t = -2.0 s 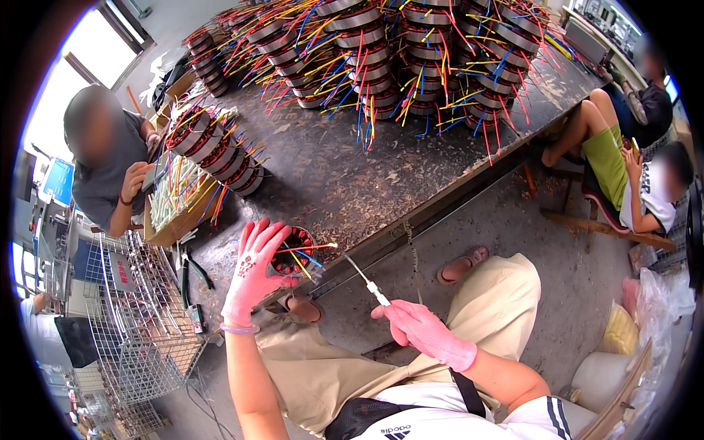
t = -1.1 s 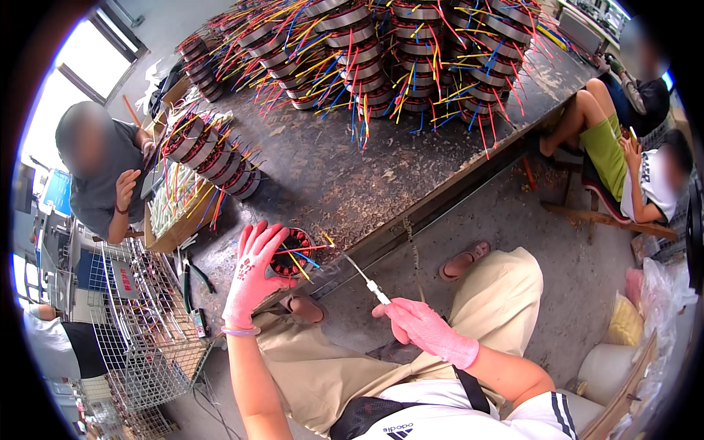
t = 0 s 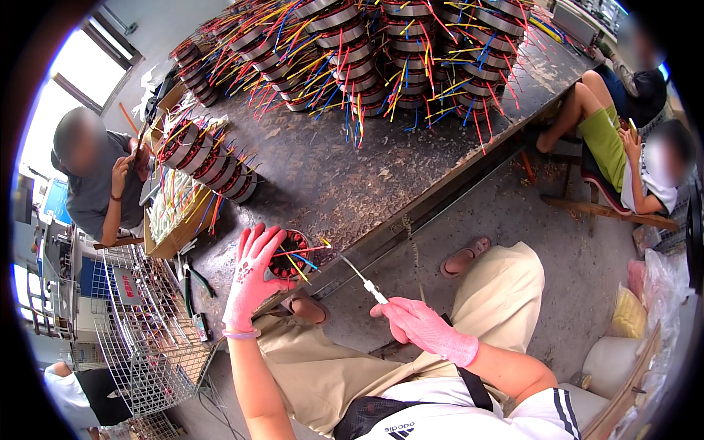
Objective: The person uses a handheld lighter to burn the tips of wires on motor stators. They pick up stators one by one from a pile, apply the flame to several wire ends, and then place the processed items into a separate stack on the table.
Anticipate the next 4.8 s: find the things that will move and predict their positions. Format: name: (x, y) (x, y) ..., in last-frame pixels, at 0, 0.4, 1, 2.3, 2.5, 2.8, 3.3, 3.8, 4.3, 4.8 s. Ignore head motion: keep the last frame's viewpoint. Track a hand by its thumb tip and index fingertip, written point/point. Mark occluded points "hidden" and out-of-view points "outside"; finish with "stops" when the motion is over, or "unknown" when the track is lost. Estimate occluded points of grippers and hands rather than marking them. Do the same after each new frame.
handheld gas torch with hose: (373, 289) (372, 290) (372, 289) (468, 257) (469, 252) (472, 245) (474, 250) (507, 253) (547, 238) (556, 229)
motor stator with colored wires: (286, 254) (286, 254) (286, 255) (151, 145) (160, 139) (167, 133) (166, 133) (177, 136) stops
right hand: (386, 308)/(375, 317) (385, 309)/(374, 316) (385, 308)/(373, 317) (485, 277)/(464, 289) (487, 267)/(476, 293) (485, 266)/(470, 286) (491, 271)/(465, 281) (524, 275)/(496, 281) (557, 263)/(555, 287) (568, 252)/(554, 270)

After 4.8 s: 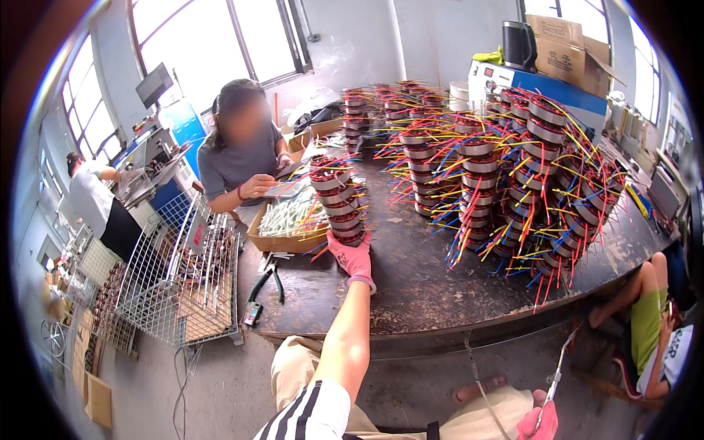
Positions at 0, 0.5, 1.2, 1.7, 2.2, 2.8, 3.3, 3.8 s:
handheld gas torch with hose: (554, 383) (560, 384) (574, 385) (576, 387) (578, 385) (584, 376) (588, 378) (590, 381)
motor stator with colored wires: (329, 174) (335, 176) (352, 169) (357, 167) (353, 168) (360, 160) stops
tall stack of stators: (342, 211) (347, 212) (362, 207) (367, 210) (362, 207) (367, 201) (369, 201) (364, 199)
left hand: (372, 233)/(328, 231) (375, 236)/(334, 231) (379, 245)/(350, 219) (383, 244)/(343, 229) (388, 235)/(348, 233) (382, 240)/(356, 222) (382, 240)/(354, 224) (390, 231)/(349, 232)
right hand: (555, 402)/(538, 412) (556, 403)/(543, 392) (570, 404)/(559, 394) (572, 406)/(558, 394) (578, 401)/(566, 390) (580, 394)/(568, 384) (583, 392)/(573, 380) (582, 398)/(575, 386)

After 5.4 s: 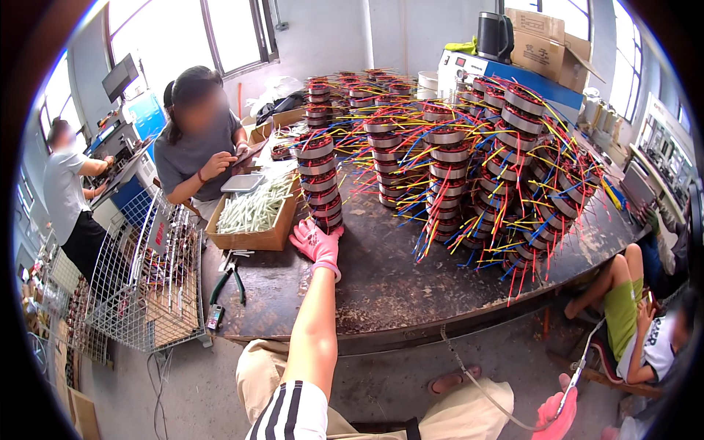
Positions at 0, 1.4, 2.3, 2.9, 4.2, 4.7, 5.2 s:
handheld gas torch with hose: (577, 372) (589, 359) (590, 364) (589, 374) (586, 383) (596, 374) (591, 381)
motor stator with colored wires: (313, 147) (312, 130) stops
tall stack of stators: (322, 189) (318, 172) stops
motor stator with colored wires: (381, 125) (381, 125) (377, 130) (371, 135) (340, 179) (309, 223) (315, 240)
motor stator with colored wires: (384, 140) (384, 140) (379, 144) (375, 151) (356, 193) (328, 228) (333, 241)
motor stator with colored wires: (386, 154) (386, 154) (381, 158) (377, 165) (319, 254) stops
motor stator with colored wires: (388, 166) (388, 166) (385, 170) (382, 177) (343, 244) stops
motor stator with colored wires: (391, 177) (391, 177) (386, 181) (382, 189) (374, 236) stops
short stack of two stators: (393, 196) (393, 196) (387, 196) (385, 203) (398, 244) stops
left hand: (341, 229)/(306, 218) (370, 197)/(361, 177) (379, 198)/(369, 198) (376, 206)/(372, 204) (280, 236)/(299, 235) (288, 230)/(310, 217) (300, 249)/(321, 234)
right hand: (576, 386)/(560, 377) (586, 372)/(575, 364) (587, 376)/(577, 368) (587, 388)/(576, 377) (585, 402)/(572, 391) (592, 383)/(584, 372) (589, 395)/(578, 379)

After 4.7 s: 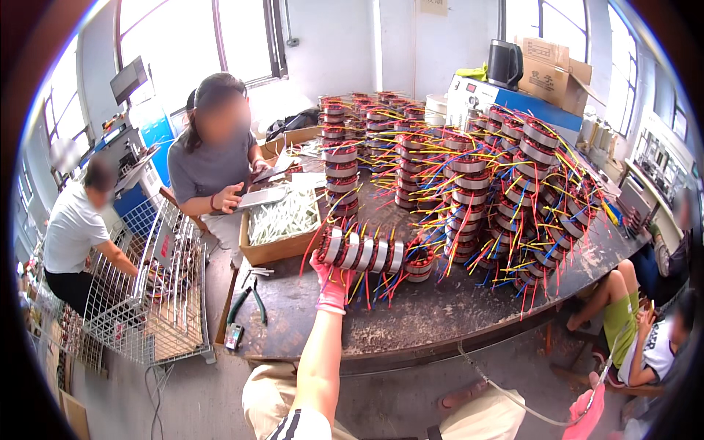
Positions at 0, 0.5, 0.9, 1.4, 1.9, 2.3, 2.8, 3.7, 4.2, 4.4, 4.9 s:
handheld gas torch with hose: (604, 372) (600, 379) (598, 388) (591, 392) (586, 386) (581, 382) (589, 383) (588, 389) stops
motor stator with colored wires: (331, 245) (336, 261) (324, 265) (300, 264) (268, 302) (269, 327) (281, 334) stops
motor stator with colored wires: (349, 250) (354, 263) (343, 270) (306, 296) stops
motor stator with colored wires: (395, 256) (395, 256) (395, 256) (395, 256) (395, 256) (395, 256) (395, 256) (395, 256) (397, 255) (400, 254) (464, 287)
short stack of two stators: (418, 265) (418, 265) (418, 265) (418, 265) (418, 265) (418, 265) (418, 265) (437, 288) (458, 304) stops
left hand: (310, 252)/(331, 239) (322, 271)/(341, 256) (313, 274)/(329, 260) (286, 273)/(297, 265) (251, 289)/(269, 291) (253, 325)/(255, 330) (404, 279)/(392, 263) (436, 304)/(431, 286) (397, 251)/(374, 234) (403, 260)/(388, 244) (447, 301)/(454, 278)
right hand: (602, 380)/(593, 372) (599, 391)/(588, 379) (598, 403)/(586, 390) (589, 407)/(578, 394) (584, 402)/(572, 390) (579, 399)/(564, 388) (587, 399)/(573, 390) (586, 404)/(573, 395) unknown

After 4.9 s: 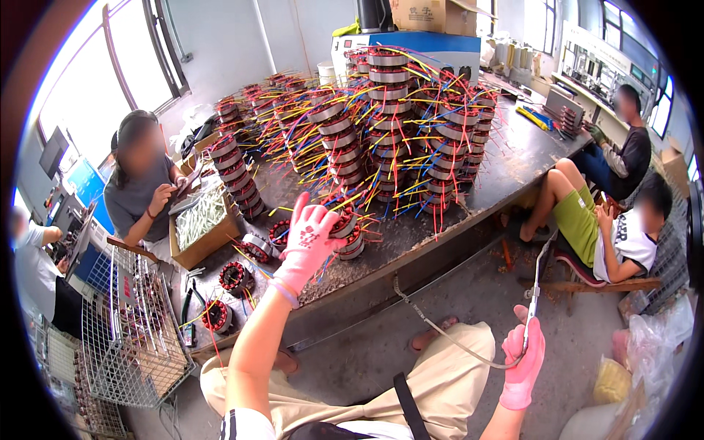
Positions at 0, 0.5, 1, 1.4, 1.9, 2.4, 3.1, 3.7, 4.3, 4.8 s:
handheld gas torch with hose: (533, 300) (540, 301) (538, 295) (536, 299) (533, 297) (538, 301) (545, 302) (536, 298) (546, 304) (549, 306)
motor stator with colored wires: (256, 249) (256, 249) (256, 249) (256, 249) (259, 245) (338, 207) (344, 217) stops
motor stator with colored wires: (280, 234) (280, 234) (280, 234) (280, 234) (280, 234) (280, 234) (289, 233) (225, 217) (327, 188) (340, 200)
left hand: (342, 243)/(337, 219) (348, 246)/(344, 227) (346, 249)/(347, 224) (308, 236)/(297, 232) (274, 241)/(268, 242) (338, 227)/(341, 206) (306, 250)/(295, 239) (209, 235)/(227, 226) (309, 169)/(313, 183) (327, 187)/(328, 187)
right hand: (538, 318)/(517, 310) (545, 318)/(526, 307) (541, 314)/(522, 303) (539, 317)/(521, 305) (537, 315)/(515, 305) (541, 319)/(520, 310) (549, 318)/(532, 305) (537, 312)/(519, 299) (549, 323)/(528, 314) (553, 324)/(531, 314)

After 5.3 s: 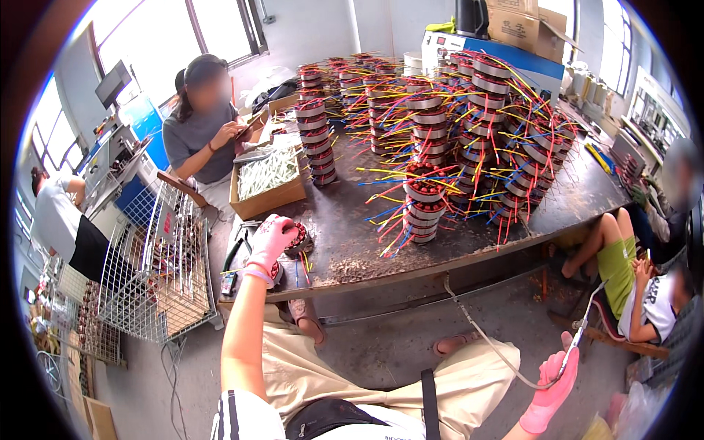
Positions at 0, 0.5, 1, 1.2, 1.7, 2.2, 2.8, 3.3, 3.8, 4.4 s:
handheld gas torch with hose: (579, 332) (572, 325) (583, 334) (581, 334) (579, 335) (565, 334) (477, 335) (398, 332) (388, 329) (384, 332)
motor stator with colored wires: (271, 274) (271, 274) (271, 274) (271, 274) (271, 274) (271, 274) (274, 268) (319, 268) stops
motor stator with colored wires: (294, 239) (299, 205) (415, 149) (425, 166) stops
left hand: (299, 233)/(293, 226) (298, 226)/(292, 210) (388, 140)/(404, 136) (401, 146)/(417, 148) (400, 154)/(399, 157) (280, 186)/(275, 173) (292, 283)/(271, 244) (320, 291)/(318, 237) (314, 290)/(311, 248) (335, 291)/(322, 244)
right hand: (577, 349)/(565, 333) (570, 341)/(556, 328) (580, 351)/(565, 338) (580, 351)/(563, 338) (576, 354)/(560, 340) (565, 349)/(550, 337) (481, 348)/(465, 351) (404, 345)/(392, 349) (393, 342)/(383, 346) (389, 347)/(379, 350)

